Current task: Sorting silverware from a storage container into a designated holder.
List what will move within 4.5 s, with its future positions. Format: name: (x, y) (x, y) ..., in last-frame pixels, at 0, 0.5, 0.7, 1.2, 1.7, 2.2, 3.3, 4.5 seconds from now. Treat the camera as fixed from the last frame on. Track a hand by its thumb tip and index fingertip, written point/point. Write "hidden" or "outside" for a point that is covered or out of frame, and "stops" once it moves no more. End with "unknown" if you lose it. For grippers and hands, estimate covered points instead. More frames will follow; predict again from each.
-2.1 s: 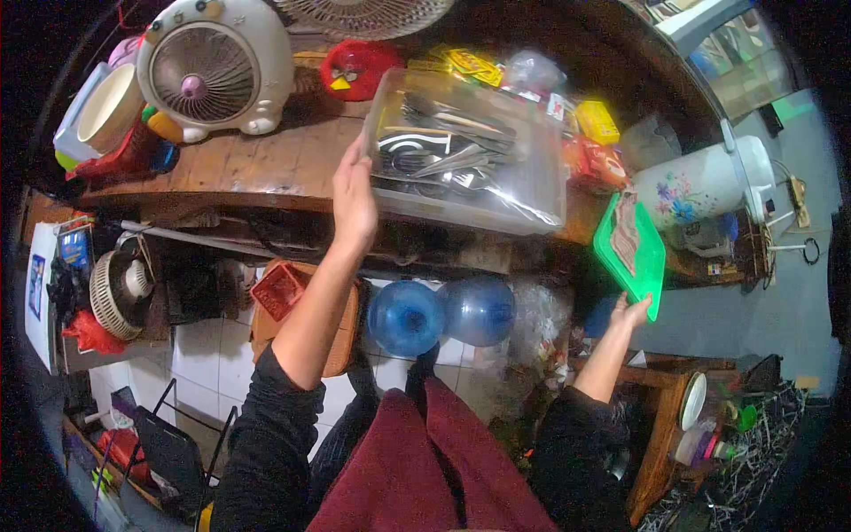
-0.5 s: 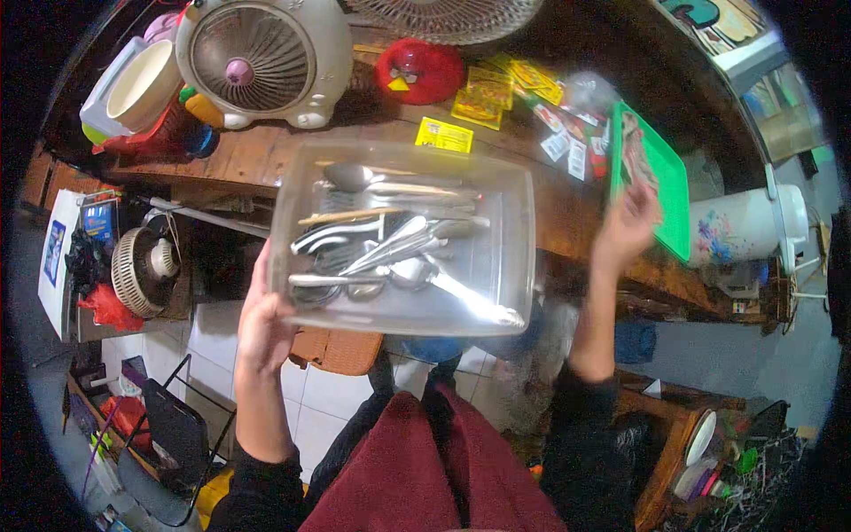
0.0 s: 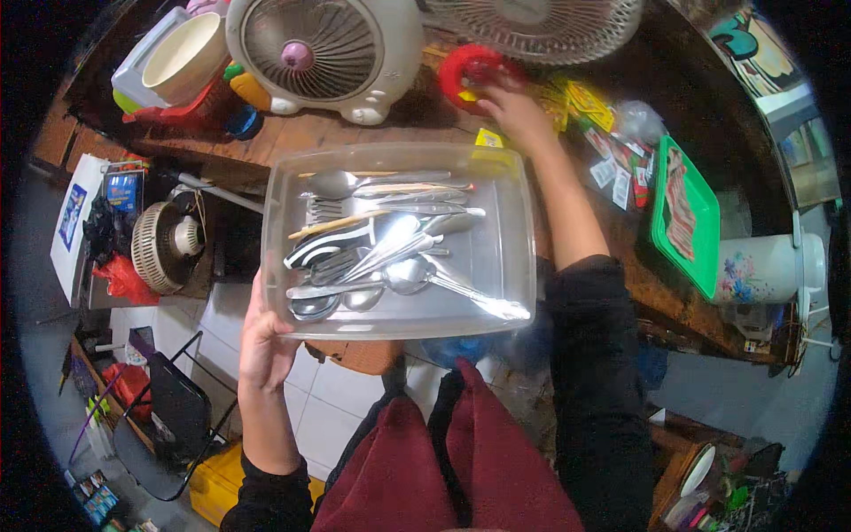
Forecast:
clear plastic storage container: (399, 241) (398, 238) (422, 227) (545, 184) (556, 180) stops
yellow sachet: (489, 138) (518, 132) (572, 157) hidden hidden hidden hidden hidden
red cutlery holder: (359, 296) (359, 296) (359, 296) (359, 296) (359, 296) (359, 296) (340, 291) (340, 284)
black-and-white handled utensil: (328, 243) (328, 243) (328, 243) (328, 243) (328, 243) (521, 170) hidden (320, 291)
metal spoon: (455, 289) (455, 289) (455, 289) (455, 289) (579, 224) (583, 224) hidden hidden
left hand: (283, 326)/(276, 253) (281, 324)/(277, 250) (305, 310)/(298, 239) (477, 206)/(449, 162) (484, 166)/(482, 153) (496, 167)/(492, 152) (328, 286)/(330, 271) (333, 292)/(318, 278)
right hand: (480, 105)/(477, 90) (514, 154)/(513, 145) (567, 158)/(571, 150) (634, 221)/(647, 197) (590, 224)/(592, 219) (596, 207)/(602, 202) (352, 273)/(355, 268) (342, 286)/(339, 269)

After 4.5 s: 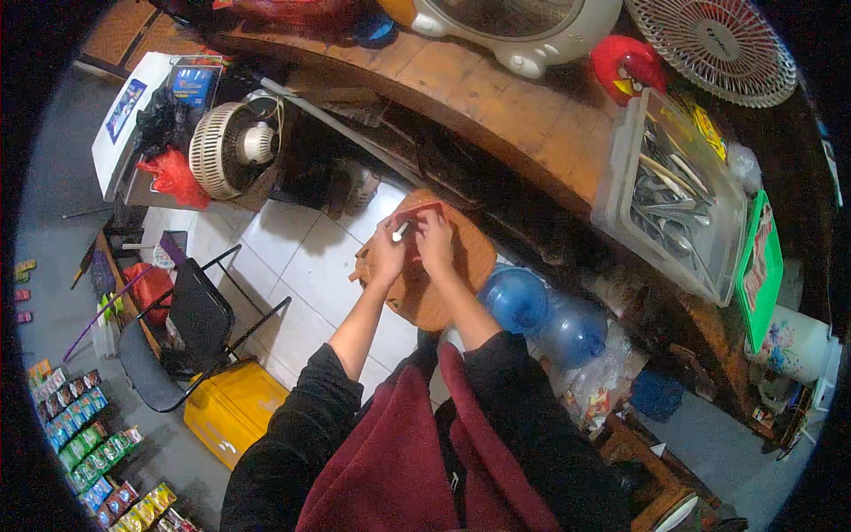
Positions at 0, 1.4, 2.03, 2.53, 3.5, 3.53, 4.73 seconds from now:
red cutlery holder: (418, 229) (426, 244) (446, 267) (442, 276) (455, 287) stops
black-and-white handled utensil: (400, 231) (435, 310) stops
left hand: (404, 235)/(391, 216) (416, 275)/(394, 235) (423, 301)/(417, 263) (420, 298)/(413, 266) (617, 192)/(644, 175) (626, 182)/(645, 167) (612, 93)/(610, 73)
right hand: (417, 231)/(420, 213) (445, 256)/(455, 247) (468, 281)/(466, 277) (465, 291)/(477, 285) (690, 215)/(687, 199) (684, 207)/(680, 193) (731, 281)/(734, 281)

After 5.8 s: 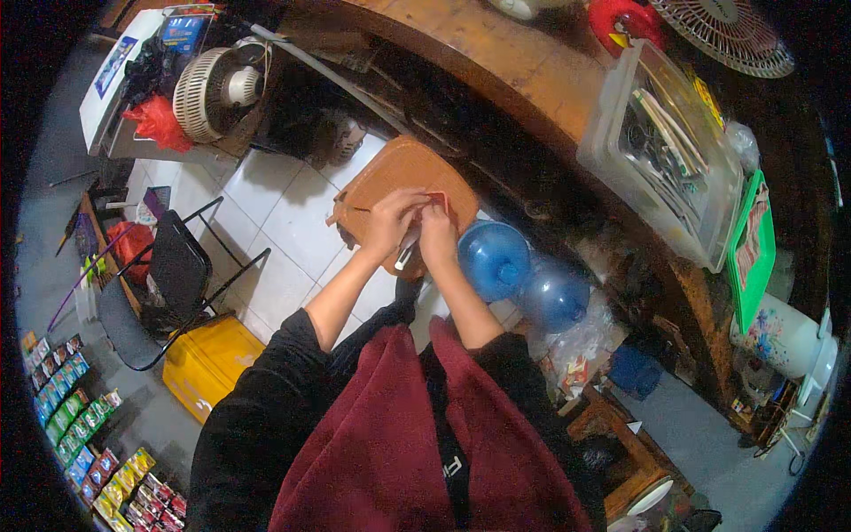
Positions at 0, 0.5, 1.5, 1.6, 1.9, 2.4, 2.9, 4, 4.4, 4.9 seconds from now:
left hand: (416, 209)/(424, 198) (400, 200)/(401, 187) (635, 117)/(626, 111) (634, 119)/(622, 112) (639, 113)/(634, 103) (503, 16)/outside (380, 194)/(386, 185) (413, 212)/(421, 201) (407, 212)/(416, 195) (405, 206)/(408, 193)
right hand: (426, 214)/(425, 210) (421, 212)/(425, 204) (668, 165)/(674, 161) (659, 166)/(667, 166) (666, 168)/(673, 165) (720, 285)/(723, 291) (473, 239)/(479, 234) (434, 216)/(435, 206) stops

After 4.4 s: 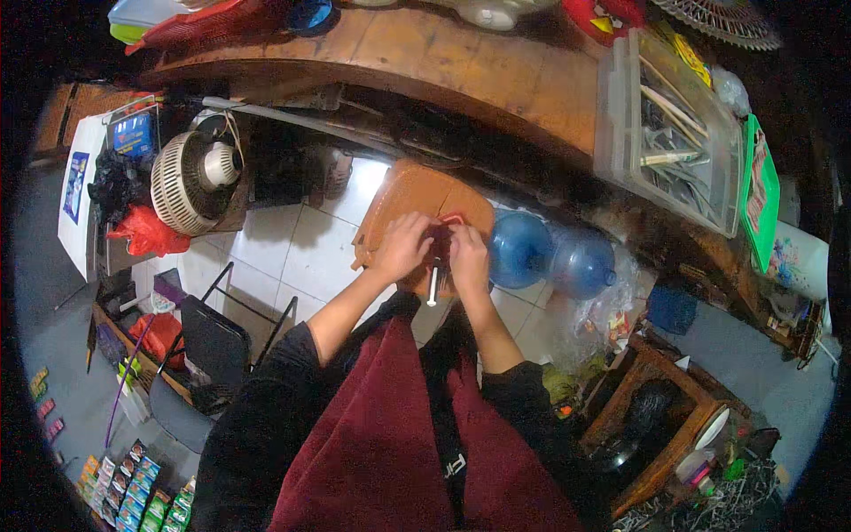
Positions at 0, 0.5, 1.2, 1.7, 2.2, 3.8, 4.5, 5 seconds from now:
red cutlery holder: (443, 238) (436, 242) (432, 267) (427, 258) (436, 263) stops
green-and-white wrapped chopsticks: (673, 157) (673, 157) (673, 157) (673, 157) (673, 157) (676, 322) (464, 271) (465, 270)
metal utensil: hidden hidden hidden hidden hidden (556, 53) (409, 240) hidden
left hand: (430, 241)/(433, 222) (426, 235)/(424, 221) (414, 246)/(417, 237) (396, 228)/(406, 225) (563, 180)/(582, 160) (524, 39)/(539, 13) (362, 232)/(376, 224) (392, 243)/(404, 236)
right hand: (456, 238)/(454, 227) (457, 240)/(455, 229) (445, 283)/(456, 271) (440, 270)/(456, 258) (677, 211)/(687, 202) (699, 365)/(702, 358) (494, 271)/(500, 261) (472, 274)/(474, 269)

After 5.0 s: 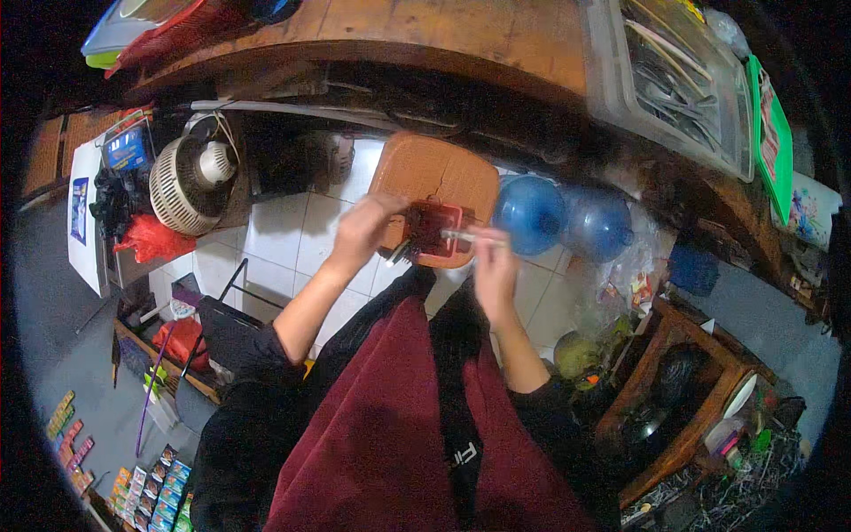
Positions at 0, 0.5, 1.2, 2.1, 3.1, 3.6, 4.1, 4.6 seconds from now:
green-and-white wrapped chopsticks: (471, 237) hidden hidden hidden (455, 220) stops
left hand: (389, 215)/(400, 205) (424, 234)/(434, 212) (656, 47)/(665, 42) outside (418, 215)/(420, 209) (419, 236)/(418, 225) (523, 146)/(532, 129) (637, 52)/(626, 52)
right hand: (478, 239)/(480, 234) (447, 243)/(444, 231) (678, 95)/(670, 77) (735, 135)/(740, 126) (449, 238)/(455, 226) (447, 246)/(444, 231) (713, 166)/(723, 160) (676, 98)/(672, 85)

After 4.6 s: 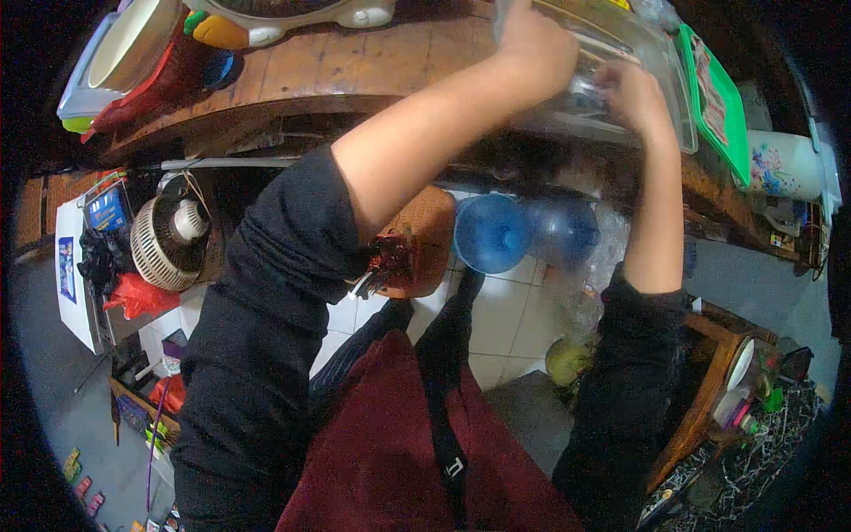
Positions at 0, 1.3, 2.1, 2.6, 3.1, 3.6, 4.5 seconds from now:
pale wrapped chopsticks: (582, 42) (582, 42) (582, 42) (582, 42) hidden hidden (335, 256)
wooden chopstick: (585, 57) (585, 57) (585, 57) (585, 57) (585, 63) (585, 66) (428, 261)
left hand: (555, 53)/(545, 56) (339, 233)/(335, 224) (376, 256)/(375, 249) (475, 131)/(483, 115) (562, 36)/(554, 29) (551, 38)/(544, 37) (293, 221)/(284, 213)
right hand: (606, 88)/(601, 76) (428, 259)/(426, 248) (408, 274)/(399, 263) (648, 114)/(649, 101) (597, 69)/(593, 45) (597, 75)/(595, 65) (450, 254)/(447, 253)

